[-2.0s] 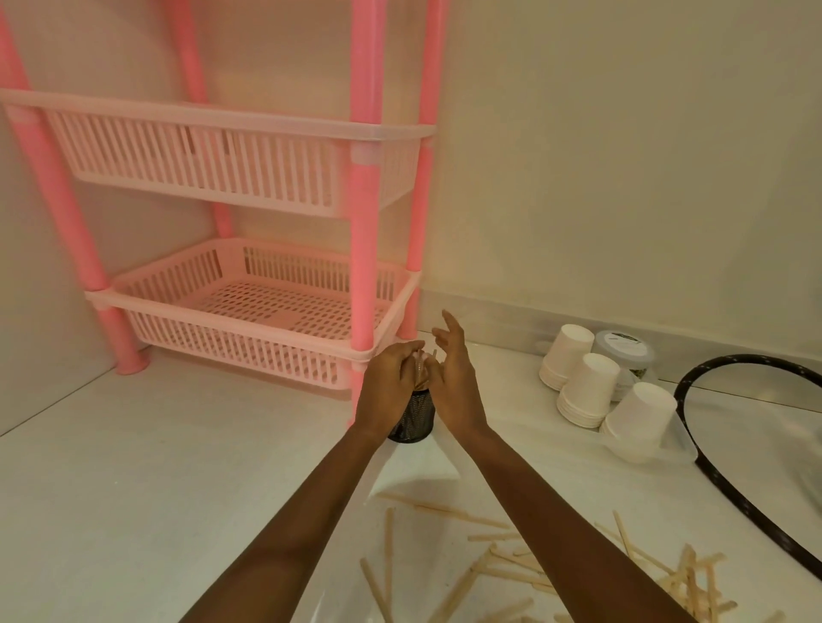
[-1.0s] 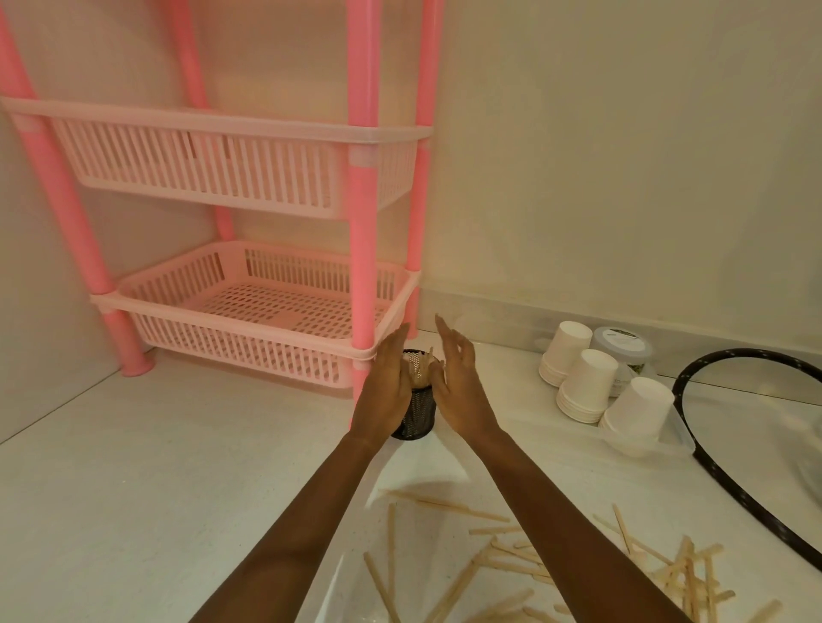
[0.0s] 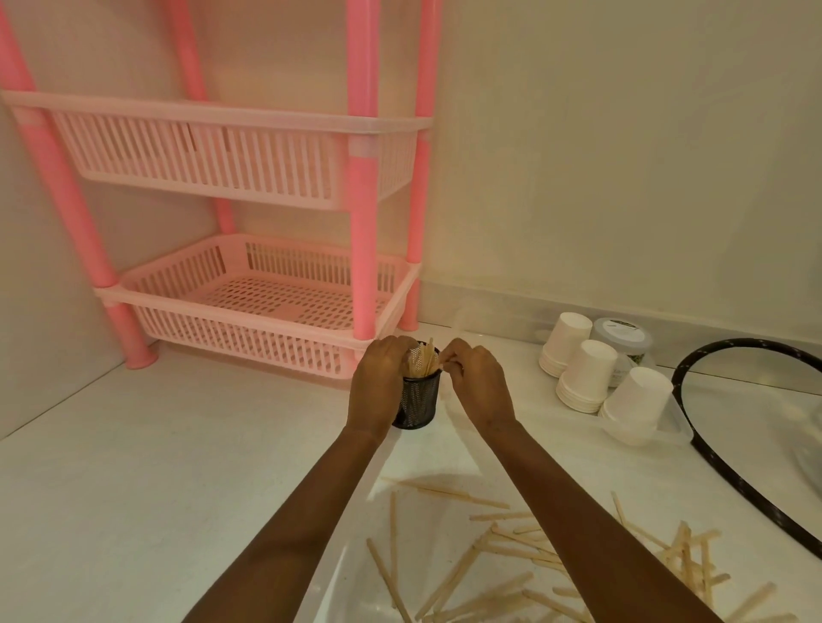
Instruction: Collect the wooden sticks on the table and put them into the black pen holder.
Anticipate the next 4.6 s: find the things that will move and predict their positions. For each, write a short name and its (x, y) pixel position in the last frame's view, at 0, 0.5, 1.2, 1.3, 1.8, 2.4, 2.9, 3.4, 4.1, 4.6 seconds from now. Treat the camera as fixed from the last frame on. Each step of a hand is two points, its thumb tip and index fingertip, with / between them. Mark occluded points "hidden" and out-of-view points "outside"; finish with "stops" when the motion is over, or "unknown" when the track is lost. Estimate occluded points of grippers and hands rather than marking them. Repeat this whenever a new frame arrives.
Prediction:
small bunch of wooden sticks: hidden hidden (518, 532) (518, 530) (520, 524) (525, 528) (525, 529) (572, 442) (577, 454) (549, 476)
small bunch of wooden sticks: hidden hidden hidden hidden hidden hidden hidden (475, 517) (465, 437) (460, 457)
left hand: (403, 358)/(412, 344) (436, 425)/(441, 399) (492, 560)/(463, 513) (481, 548)/(460, 519) (456, 504)/(467, 496) (448, 498)/(467, 488) (452, 496)/(465, 495) (461, 498)/(466, 494) (460, 428)/(474, 435) (455, 454)/(471, 450)
right hand: (452, 360)/(443, 355) (499, 440)/(481, 435) (556, 543)/(541, 495) (558, 534)/(537, 495) (555, 511)/(543, 505) (577, 556)/(560, 539) (564, 526)/(533, 507) (586, 459)/(572, 467) (566, 458)/(556, 450) (551, 497)/(535, 498)

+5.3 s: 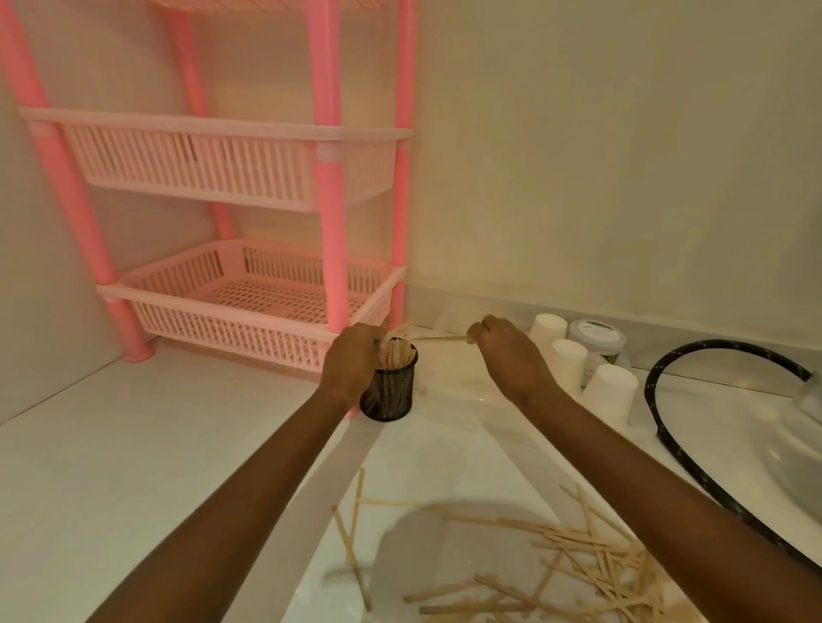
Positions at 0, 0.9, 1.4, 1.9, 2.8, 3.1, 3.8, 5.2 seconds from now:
small bunch of wooden sticks: (443, 338) (402, 341) (391, 350) (395, 353) hidden hidden hidden hidden
small bunch of wooden sticks: (389, 338) (388, 349) (381, 354) hidden hidden hidden hidden hidden
left hand: (371, 339)/(383, 338) (390, 312)/(392, 318) (384, 320)/(416, 295) (391, 311)/(414, 290) (384, 387)/(381, 348) (381, 381)/(371, 346) (406, 321)/(396, 326) (535, 547)/(519, 498)
right hand: (489, 337)/(473, 327) (441, 347)/(441, 349) (421, 365)/(419, 360) (416, 352)/(400, 324) (400, 373)/(384, 348) (412, 376)/(404, 333) (415, 391)/(396, 343) (602, 545)/(574, 514)

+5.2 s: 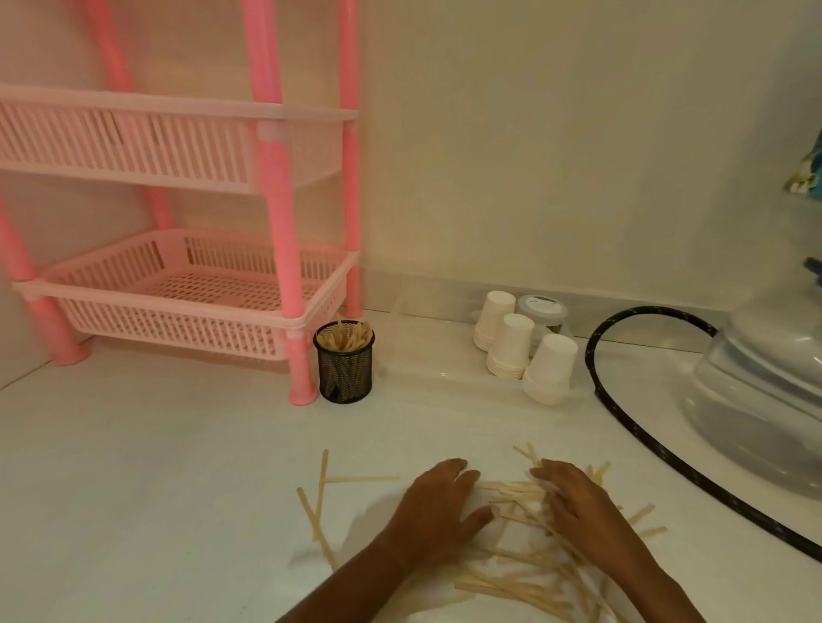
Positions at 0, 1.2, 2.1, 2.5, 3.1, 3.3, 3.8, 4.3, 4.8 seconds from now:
loose bunch of wooden sticks: (516, 504) (529, 503) (516, 487) (568, 445) (553, 419) (544, 413) (540, 415) (527, 406) (499, 438)
thin bunch of wooden sticks: hidden hidden hidden (471, 483) (453, 453) (446, 435) (438, 432) (394, 363) (398, 397)
left hand: (493, 504)/(478, 463) (473, 490)/(487, 482) (447, 486)/(455, 479) (446, 469)/(449, 466) (429, 449)/(448, 436) (413, 433)/(432, 431) (406, 424)/(425, 423) (387, 379)/(405, 392) (393, 411)/(408, 424)
right hand: (552, 495)/(527, 471) (527, 534)/(519, 468) (550, 483)/(521, 458) (578, 449)/(558, 434) (551, 417)/(546, 396) (543, 410)/(543, 392) (542, 410)/(535, 396) (528, 402)/(522, 384) (500, 429)/(495, 415)

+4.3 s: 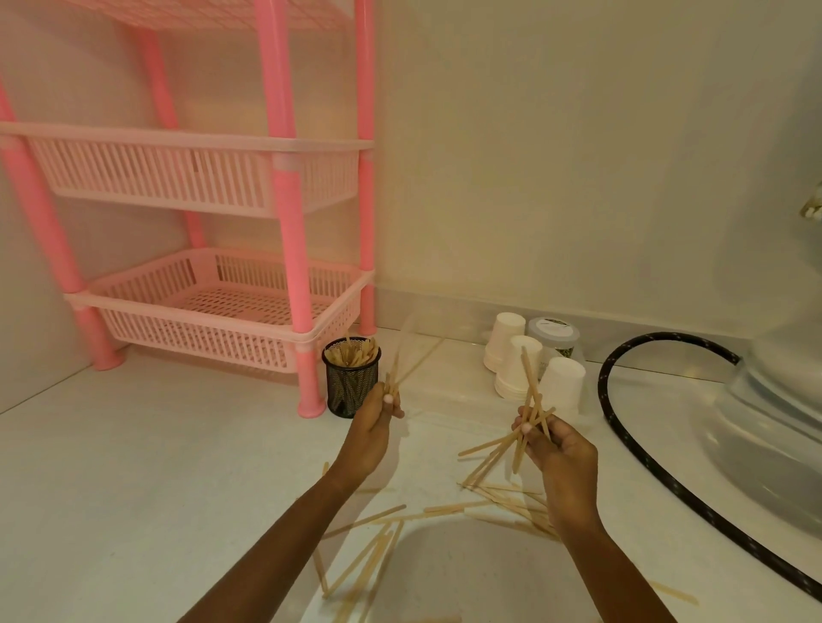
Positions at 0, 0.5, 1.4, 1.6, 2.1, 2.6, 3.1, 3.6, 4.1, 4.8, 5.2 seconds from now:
loose bunch of wooden sticks: (523, 428) (497, 460) (459, 502) (459, 502) (459, 502) (459, 502) (459, 502) (459, 502) (459, 502) hidden hidden
thin bunch of wooden sticks: (393, 379) (397, 413) (443, 413) (434, 406) (413, 305) (365, 328) (351, 348) hidden hidden hidden hidden
small bunch of wooden sticks: hidden hidden hidden hidden hidden hidden hidden hidden hidden (477, 487) (463, 498)
left hand: (385, 394)/(401, 408) (392, 427)/(405, 440) (430, 430)/(445, 446) (415, 430)/(430, 439) (355, 434)/(348, 406) (343, 430)/(349, 415) (342, 431)/(347, 414) (342, 431)/(348, 415) (387, 444)/(396, 426) (482, 521)/(501, 462) (460, 495)/(465, 478)
right hand: (525, 424)/(519, 406) (498, 451)/(493, 436) (423, 411)/(422, 410) (415, 411)/(411, 417) (405, 302)/(399, 299) (358, 331)/(365, 335) (369, 314)/(362, 310) (355, 354)/(362, 327) (505, 458)/(505, 443) (502, 521)/(524, 470) unknown

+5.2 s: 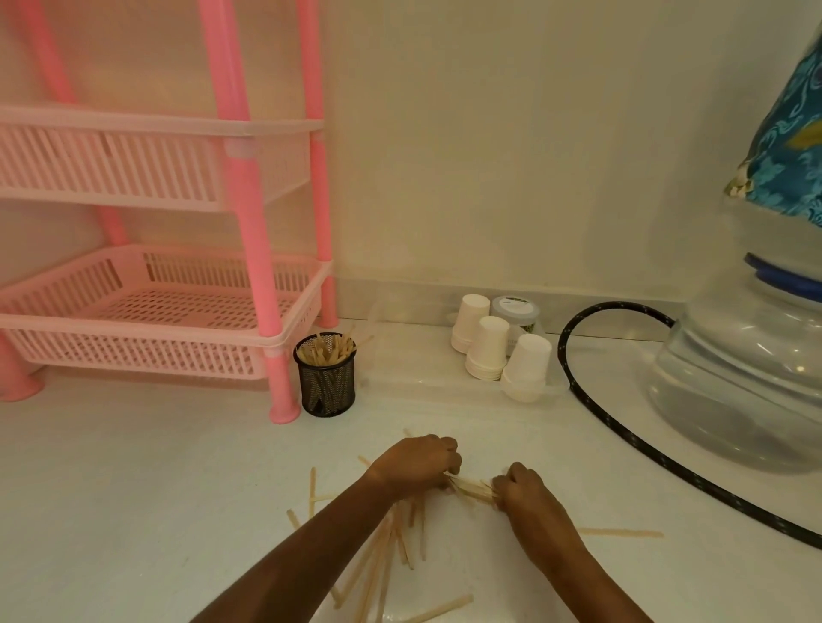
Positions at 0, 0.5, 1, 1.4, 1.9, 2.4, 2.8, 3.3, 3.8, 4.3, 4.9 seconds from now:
small bunch of wooden sticks: (453, 480) (450, 478) (442, 462) (423, 426) (377, 397) (357, 374) (315, 293) (329, 341) (340, 343) hidden hidden
bunch of wooden sticks: (488, 487) (480, 488) (481, 471) (499, 439) (494, 418) (480, 413) (474, 415) (466, 413) (458, 410) (450, 414) (423, 403)
left hand: (450, 478)/(453, 460) (439, 463)/(441, 453) (410, 520)/(417, 495) (398, 459)/(418, 439) (367, 412)/(384, 426) (358, 392)/(373, 400) (314, 306)/(330, 307) (319, 322)/(320, 315) (319, 317)/(325, 296) (353, 327)/(355, 300) (418, 396)/(440, 427)

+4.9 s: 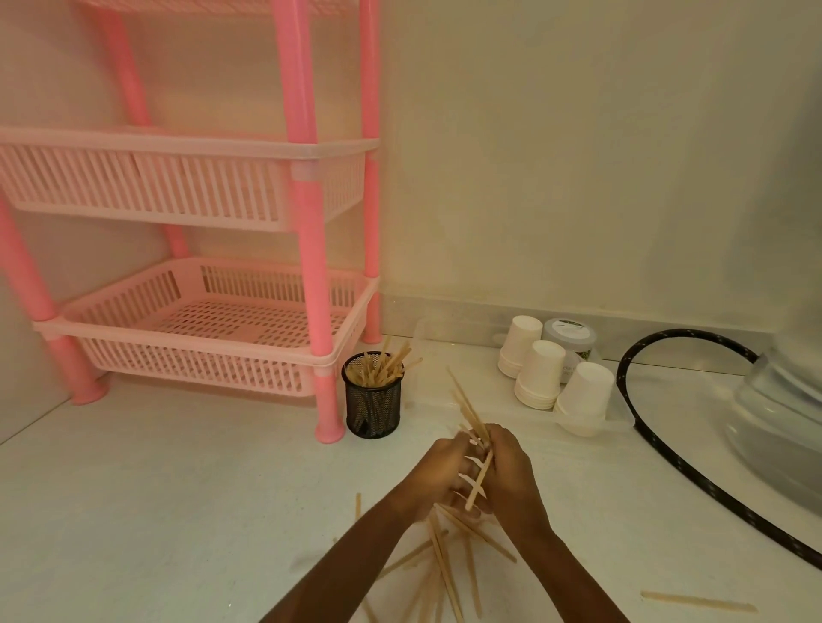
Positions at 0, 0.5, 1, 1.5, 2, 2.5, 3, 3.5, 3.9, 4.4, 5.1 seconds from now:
bunch of wooden sticks: (477, 434) (484, 402) (428, 299) (386, 335) (385, 366) (389, 365) hidden hidden hidden hidden hidden
flat wooden stick: (699, 601) (699, 601) (699, 601) (699, 601) (699, 601) (699, 601) (699, 601) (699, 601) (697, 605) outside (519, 530)
flat wooden stick: outside outside outside outside outside outside outside outside outside outside (534, 544)
left hand: (471, 426)/(495, 462) (443, 431)/(464, 437) (354, 298)/(369, 291) (353, 340)/(363, 334) (391, 311)/(397, 292) (385, 341)/(393, 330) (413, 376)/(416, 339) (513, 547)/(513, 492) outside/(622, 615) outside/(617, 613) (511, 510)/(526, 527)
right hand: (472, 437)/(466, 442) (495, 433)/(479, 407) (418, 304)/(406, 301) (382, 338)/(381, 340) (385, 347)/(387, 352) (406, 350)/(399, 329) (477, 424)/(461, 409) (609, 558)/(579, 540) (688, 600)/(668, 563) (715, 615)/(696, 614) (523, 526)/(517, 537)

